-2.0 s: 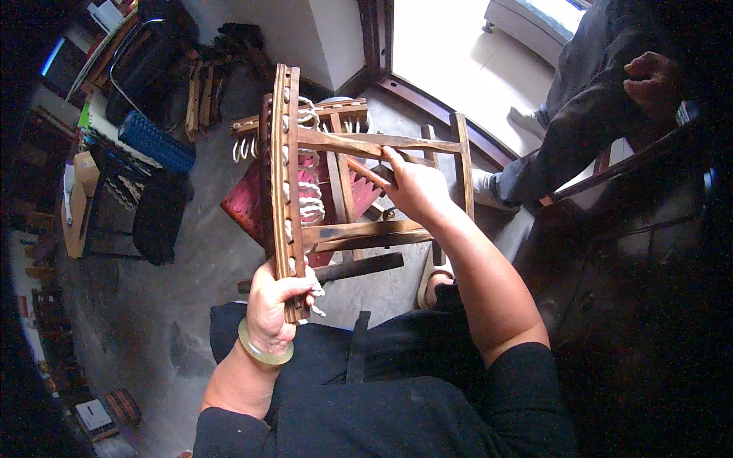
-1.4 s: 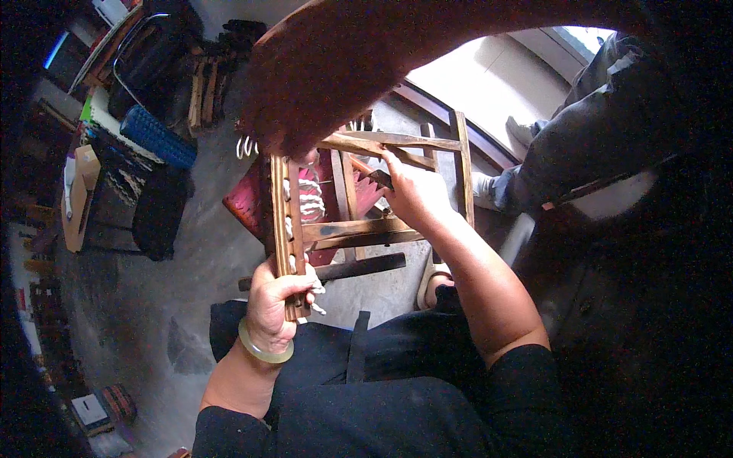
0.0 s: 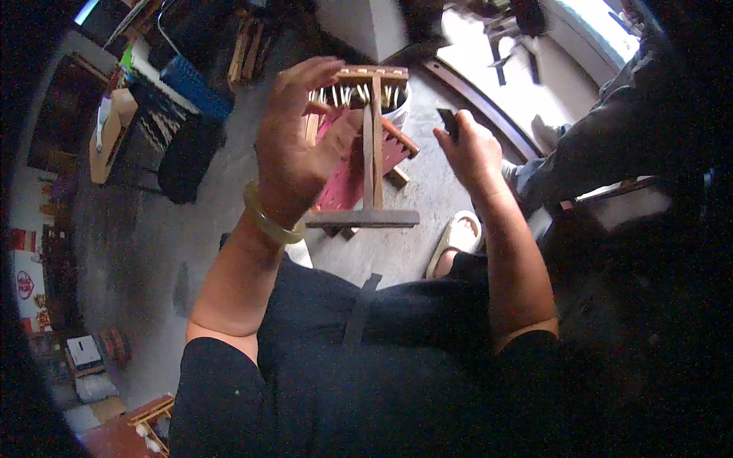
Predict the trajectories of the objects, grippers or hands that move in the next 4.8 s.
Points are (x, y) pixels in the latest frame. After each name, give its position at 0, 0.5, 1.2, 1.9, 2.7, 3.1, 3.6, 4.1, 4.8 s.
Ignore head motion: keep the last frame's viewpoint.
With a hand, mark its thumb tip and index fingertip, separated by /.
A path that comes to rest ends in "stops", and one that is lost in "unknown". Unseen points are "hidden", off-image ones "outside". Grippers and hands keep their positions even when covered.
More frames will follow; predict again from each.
wooden folding stool with cut cord ends: (364, 149) (341, 150) (349, 143) (351, 144) (353, 142) (355, 140) (354, 141) (343, 142) (348, 136)
black and yellow utility knife: (452, 126) (433, 204) (390, 254) (370, 253) (378, 251) (383, 240) (381, 227) (382, 214) (365, 216)
left hand: (357, 117)/(336, 68) (308, 218)/(300, 185) (289, 223)/(290, 206) (292, 221)/(291, 205) (297, 221)/(295, 206) (294, 213)/(300, 206) (295, 211)/(298, 206) (303, 220)/(303, 215) (344, 224)/(331, 210)
right hand: (435, 133)/(456, 127) (405, 159)/(418, 169) (377, 223)/(382, 223) (356, 233)/(360, 216) (358, 229)/(364, 223) (369, 226)/(374, 226) (370, 223)/(378, 219) (372, 209)/(381, 209) (359, 214)/(369, 212)

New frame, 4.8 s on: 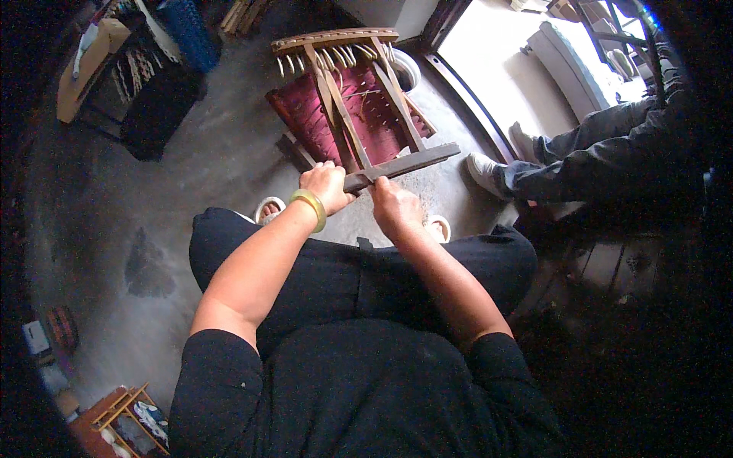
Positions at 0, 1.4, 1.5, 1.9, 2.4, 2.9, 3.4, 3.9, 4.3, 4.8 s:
black and yellow utility knife: (380, 192) (434, 165) (432, 166) (379, 189) (428, 169) (404, 190) (382, 187) stops
right hand: (374, 190)/(384, 189) (434, 166)/(440, 172) (431, 168)/(436, 172) (380, 191)/(384, 190) (425, 173)/(427, 174) (404, 193)/(400, 183) (381, 196)/(379, 187) stops

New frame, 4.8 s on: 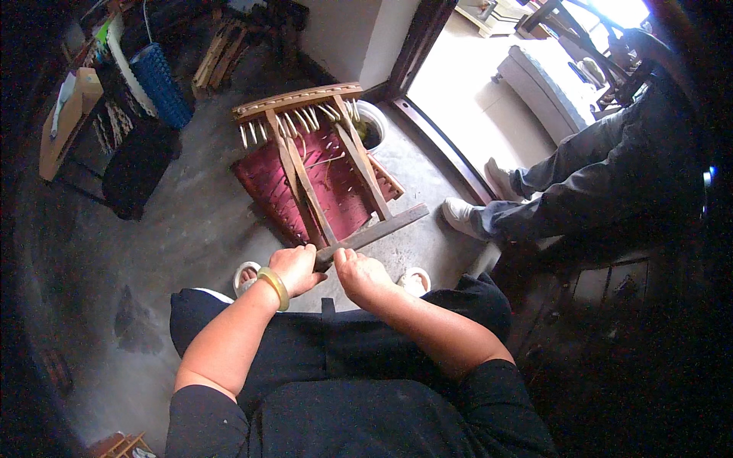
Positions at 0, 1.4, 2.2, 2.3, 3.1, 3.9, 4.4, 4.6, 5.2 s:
left hand: (323, 276)/(308, 257) (322, 274)/(308, 258) (316, 204)/(295, 204) (314, 205)/(294, 201) (307, 215)/(292, 210) (309, 235)/(297, 222) (310, 223)/(297, 211) (311, 224)/(299, 211) (312, 259)/(297, 238)

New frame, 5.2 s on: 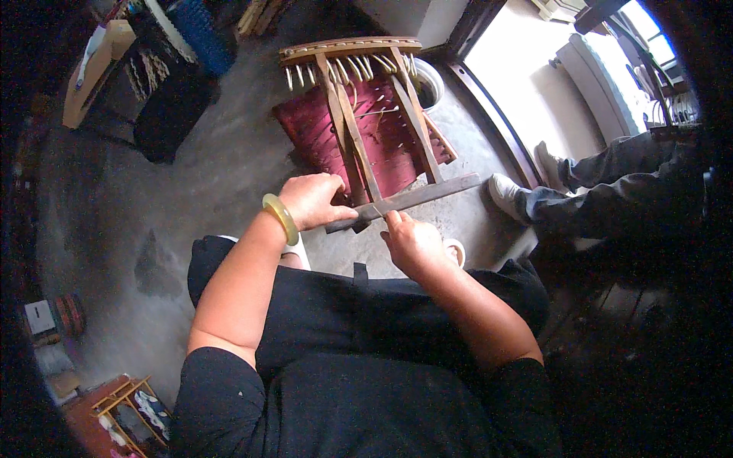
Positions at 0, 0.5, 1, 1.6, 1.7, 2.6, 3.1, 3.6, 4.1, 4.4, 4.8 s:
wooden folding stool with cut cord ends: (376, 124) (376, 127) (373, 126) (375, 125) (376, 125) (358, 126) (356, 124) stops
black and yellow utility knife: (387, 221) (421, 250) (404, 221) (422, 199) (424, 199) (380, 165) (382, 121) (385, 129) (393, 183) (386, 182) (386, 178)
left hand: (351, 215)/(338, 190) (342, 240)/(335, 212) (348, 237)/(337, 215) (354, 229)/(346, 210) (353, 227)/(348, 210) (309, 211)/(310, 198) (312, 212)/(313, 207) (314, 211)/(316, 208) (315, 204)/(316, 205) stops
right hand: (385, 235)/(393, 226) (394, 218)/(400, 222) (405, 230)/(402, 213) (429, 208)/(420, 194) (432, 207)/(423, 194) (373, 168)/(374, 162) (352, 124)/(353, 118) (357, 139)/(353, 132) (362, 198)/(352, 187) (354, 193)/(356, 184) (351, 188)/(360, 177)

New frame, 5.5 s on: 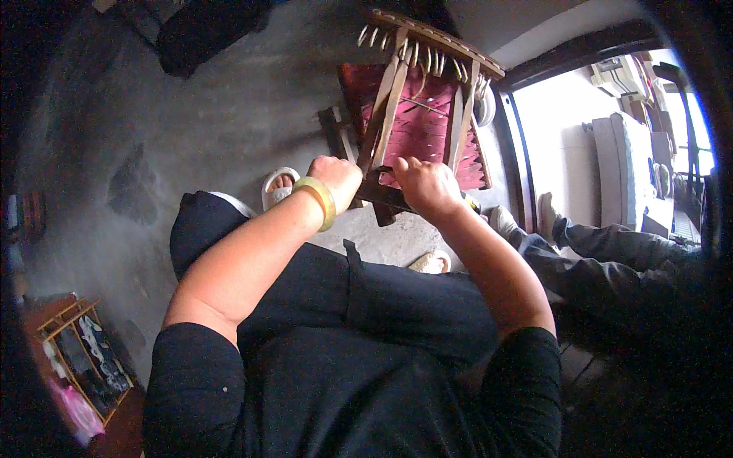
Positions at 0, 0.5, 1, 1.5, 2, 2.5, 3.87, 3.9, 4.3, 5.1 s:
black and yellow utility knife: (429, 187) (433, 194) (432, 189) (429, 193) (426, 183) (427, 193) (425, 193) (426, 196) (427, 193) (431, 203)
left hand: (343, 181)/(341, 182) (345, 182)/(344, 182) (344, 182)/(344, 182) (345, 179)/(345, 180) (342, 180)/(343, 179) (345, 182)/(345, 182) (343, 175)/(347, 168) (342, 177)/(347, 169) (337, 180)/(338, 174) (343, 177)/(340, 173)

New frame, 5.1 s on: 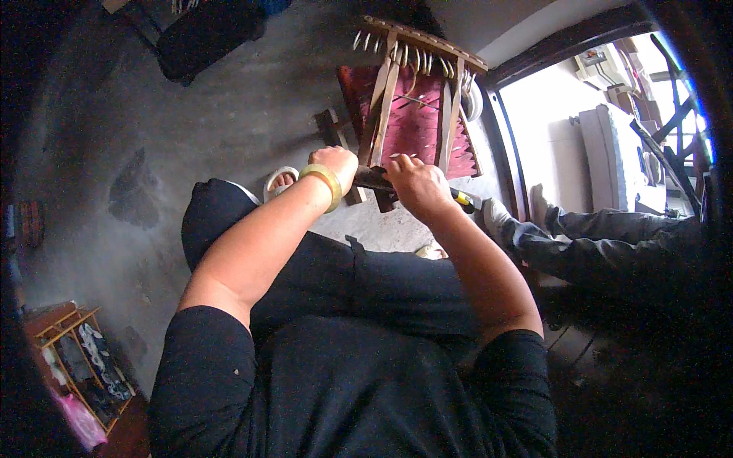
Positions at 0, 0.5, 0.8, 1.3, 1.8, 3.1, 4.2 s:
right hand: (388, 176)/(395, 170) (393, 171)/(397, 166) (395, 166)/(403, 164) (386, 169)/(403, 164) (384, 160)/(401, 155) (385, 160)/(396, 154) (383, 164)/(392, 158)

